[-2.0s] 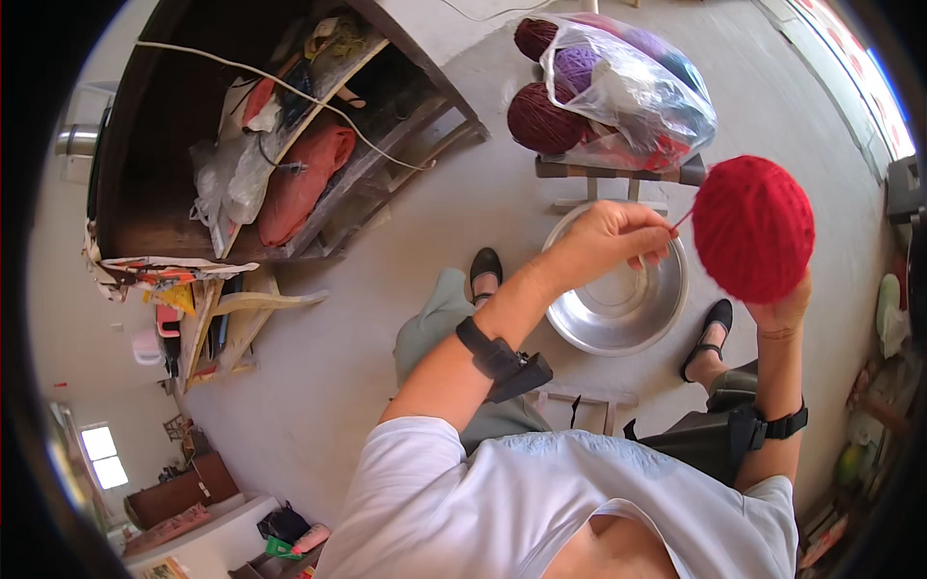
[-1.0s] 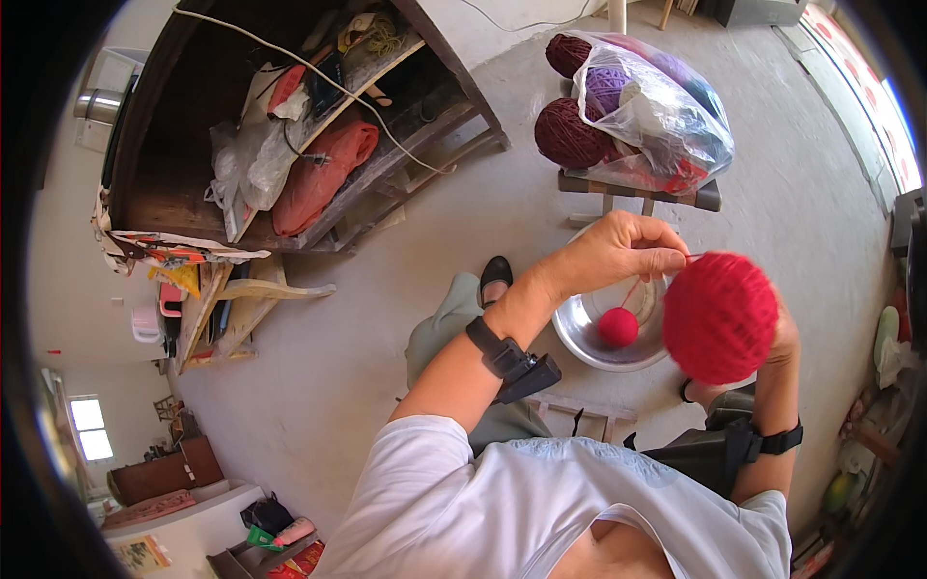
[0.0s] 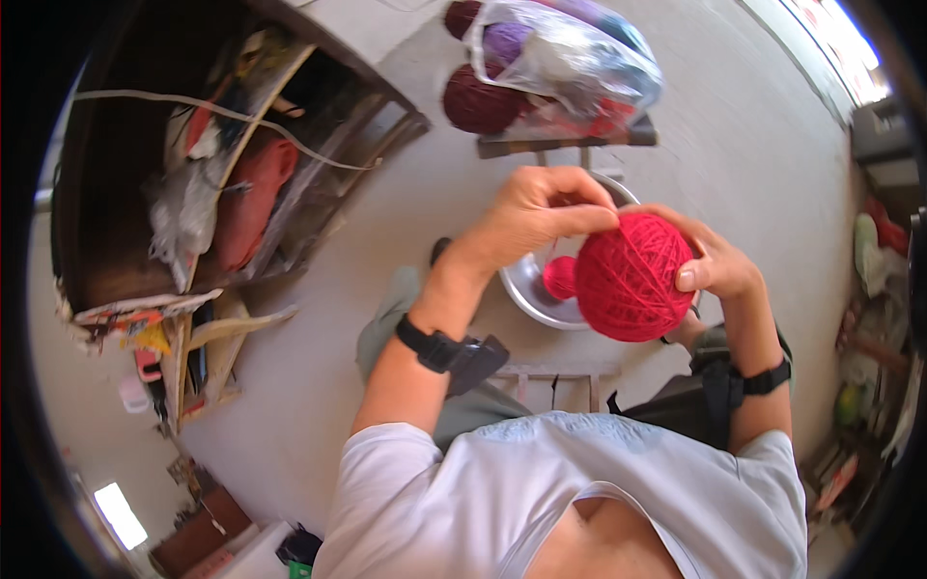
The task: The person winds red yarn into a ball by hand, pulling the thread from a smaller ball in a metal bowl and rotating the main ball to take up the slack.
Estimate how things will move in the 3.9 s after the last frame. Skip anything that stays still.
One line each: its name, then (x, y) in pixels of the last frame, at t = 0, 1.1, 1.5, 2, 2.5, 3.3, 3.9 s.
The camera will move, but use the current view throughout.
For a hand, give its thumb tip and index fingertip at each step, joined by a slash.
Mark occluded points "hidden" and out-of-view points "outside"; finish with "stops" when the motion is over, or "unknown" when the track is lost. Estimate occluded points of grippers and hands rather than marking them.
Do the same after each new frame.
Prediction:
large red yarn ball: (634, 276) (623, 263) (703, 154) (638, 213) (628, 241) (675, 165) (638, 277)
left hand: (607, 218)/(611, 219) (611, 213)/(612, 209) (618, 215)/(623, 223) (611, 254)/(615, 247) (610, 216)/(610, 210) (625, 277)/(633, 280) (606, 211)/(608, 208)
right hand: (680, 281)/(623, 215) (653, 271)/(621, 211) (761, 190)/(699, 134) (647, 226)/(648, 167) (640, 270)/(631, 191) (682, 180)/(698, 139) (678, 289)/(624, 217)

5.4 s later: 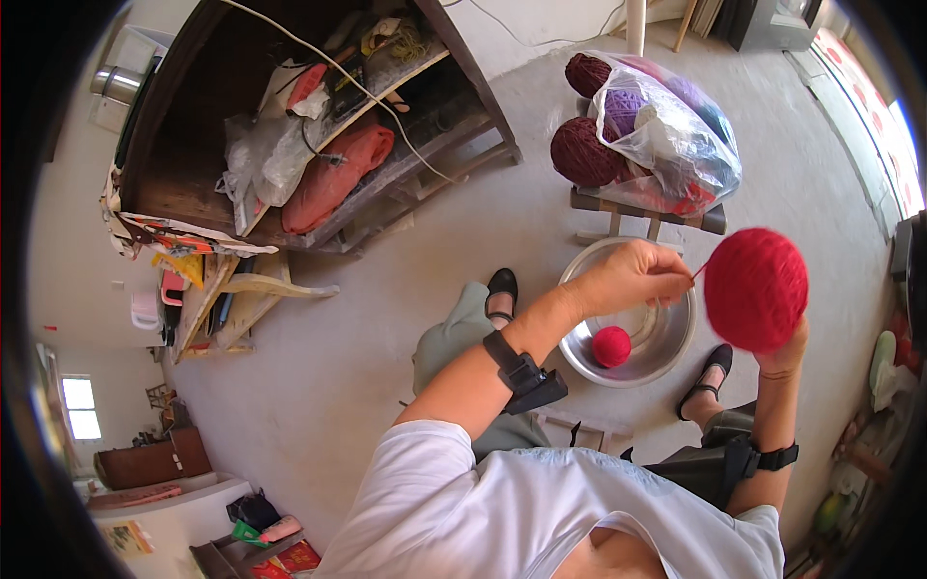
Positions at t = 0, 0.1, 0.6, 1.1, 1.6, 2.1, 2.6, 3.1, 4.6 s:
large red yarn ball: (755, 289) (767, 259) (689, 316) (708, 313) (705, 286) (679, 278) (661, 258) (663, 251) (699, 350)
left hand: (689, 285)/(689, 292) (688, 306)/(684, 312) (680, 304)/(678, 298) (682, 265)/(680, 274) (572, 213)/(577, 201) (343, 119)/(341, 113) (340, 92)/(335, 81) (317, 123)/(303, 119) (679, 268)/(681, 285)
right hand: (785, 315)/(756, 280) (803, 298)/(777, 255) (700, 323)/(697, 275) (759, 310)/(702, 265) (750, 283)/(705, 249) (721, 268)/(682, 248) (703, 244)/(659, 223) (706, 239)/(662, 213) (730, 373)/(695, 295)

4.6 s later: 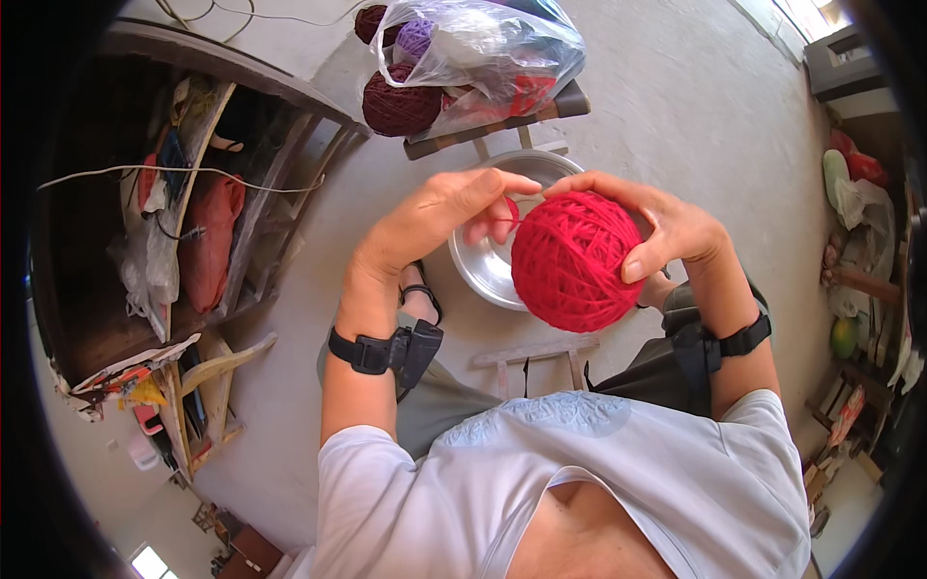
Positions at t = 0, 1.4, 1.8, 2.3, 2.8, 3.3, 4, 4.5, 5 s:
large red yarn ball: (577, 262) (548, 227) (644, 194) (576, 144) (569, 239) (663, 122) (554, 230) (637, 121) (559, 185)
left hand: (505, 182)/(533, 193) (515, 209)/(513, 201) (529, 170)/(540, 177) (560, 246)/(567, 250) (537, 235)/(536, 230) (547, 210)/(554, 219) (520, 220)/(519, 215) (536, 192)/(542, 197) (529, 258)/(536, 256)
right hand: (622, 280)/(553, 198) (567, 233)/(545, 168) (716, 197)/(647, 139) (589, 162)/(602, 98) (590, 245)/(560, 181) (737, 135)/(673, 92) (569, 231)/(554, 169) (733, 141)/(649, 91) (565, 205)/(571, 133)

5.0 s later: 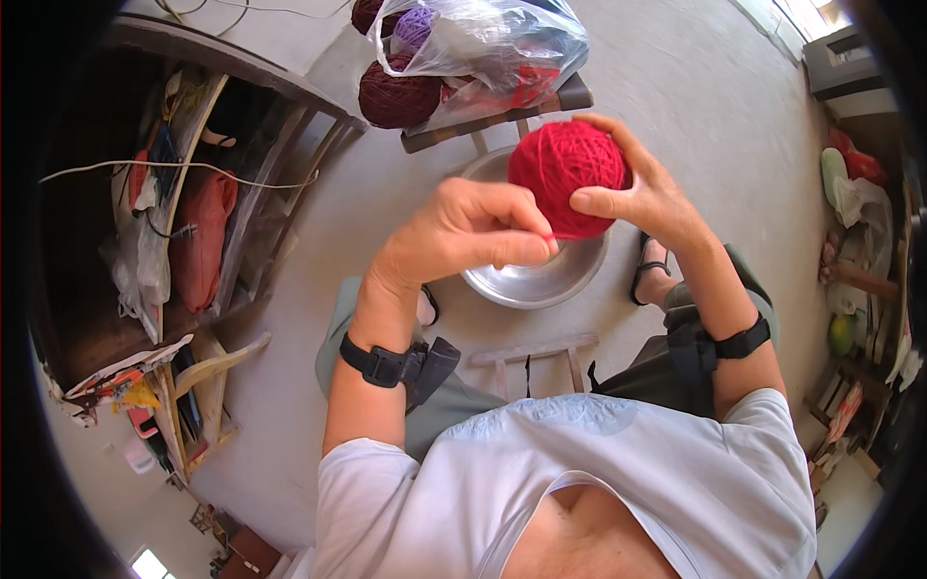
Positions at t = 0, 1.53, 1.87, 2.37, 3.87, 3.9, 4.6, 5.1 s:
large red yarn ball: (568, 178) (577, 238) (611, 115) (563, 209) (564, 217) (566, 216) (544, 191) (571, 233)
left hand: (539, 254)/(547, 252) (514, 167)/(515, 162) (562, 210)/(566, 213) (527, 209)/(524, 207) (503, 165)/(502, 168) (497, 160)/(498, 164) (484, 136)/(511, 118) (527, 155)/(556, 149)
right hand: (576, 199)/(579, 125) (617, 238)/(563, 171) (687, 123)/(615, 87) (578, 213)/(569, 151) (612, 205)/(557, 165) (613, 206)/(557, 164) (583, 192)/(553, 149) (613, 256)/(562, 166)

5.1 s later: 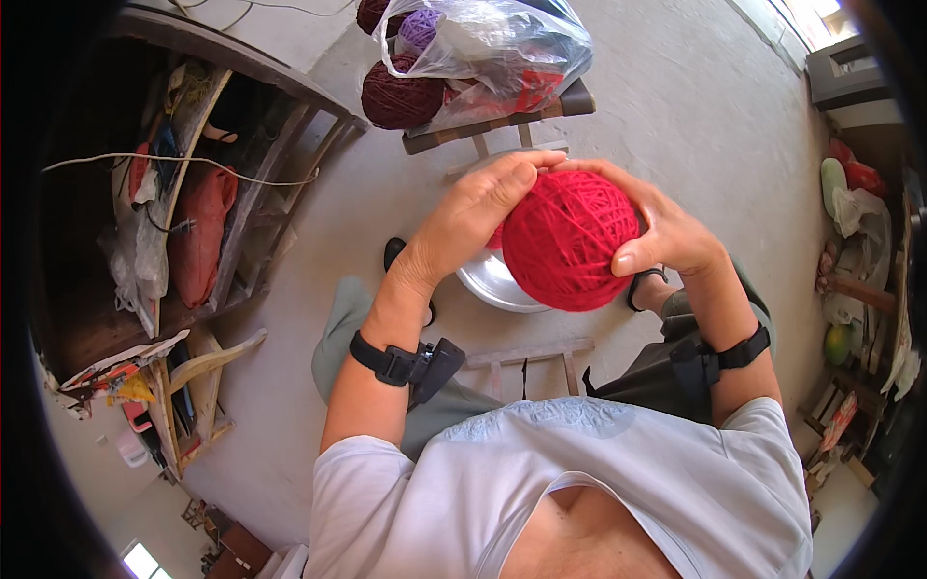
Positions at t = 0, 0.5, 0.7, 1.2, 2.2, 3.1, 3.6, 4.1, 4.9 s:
large red yarn ball: (571, 239) (619, 218) (646, 140) (575, 174) (601, 131) (625, 112) (561, 193) (613, 187) (558, 211)
left hand: (529, 160)/(558, 155) (528, 171)/(536, 183) (552, 191)/(560, 201) (552, 244)/(559, 247) (571, 271)/(576, 272) (554, 209)/(562, 210) (527, 217)/(530, 217) (514, 165)/(524, 171) (527, 213)/(529, 207)
right hand: (612, 263)/(563, 171) (698, 216)/(604, 152) (722, 165)/(650, 120) (579, 191)/(598, 116) (637, 125)/(625, 99) (703, 120)/(637, 84) (569, 202)/(569, 138) (666, 184)/(593, 145) (567, 216)/(563, 153)

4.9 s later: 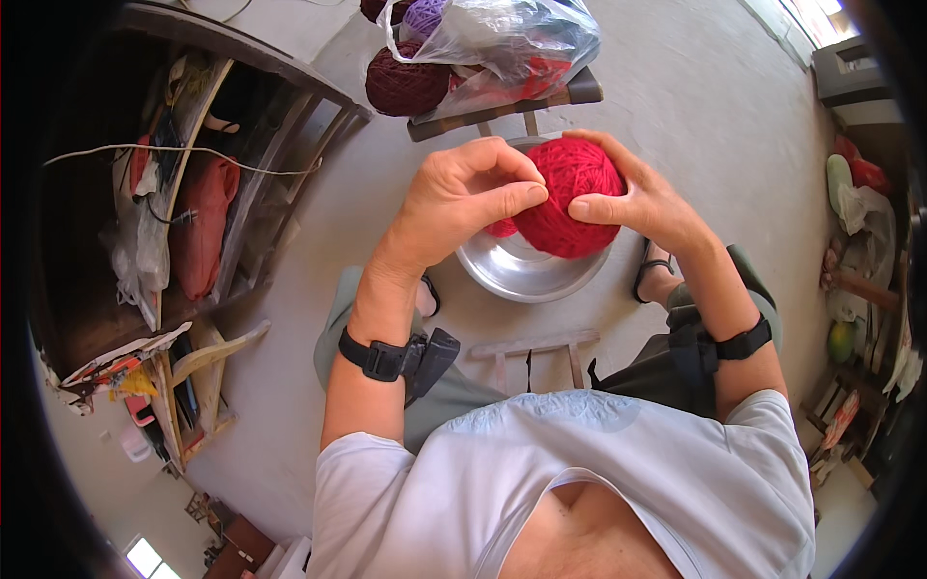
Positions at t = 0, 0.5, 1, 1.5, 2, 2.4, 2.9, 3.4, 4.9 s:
large red yarn ball: (566, 198) (643, 107) (580, 162) (594, 215) (606, 135) (575, 175) (569, 202) (665, 191) (644, 86)
left hand: (535, 199)/(537, 193) (547, 173)/(555, 169) (558, 226)/(564, 222) (530, 161)/(534, 163) (588, 248)/(590, 243) (564, 191)/(560, 187) (555, 206)/(552, 194) (544, 178)/(550, 179) (565, 204)/(572, 207)
right hand: (576, 203)/(570, 140) (721, 126)/(639, 85) (585, 170)/(593, 113) (671, 199)/(581, 152) (634, 121)/(620, 105) (587, 167)/(586, 131) (583, 221)/(576, 144) (714, 192)/(662, 155) (723, 105)/(661, 64)

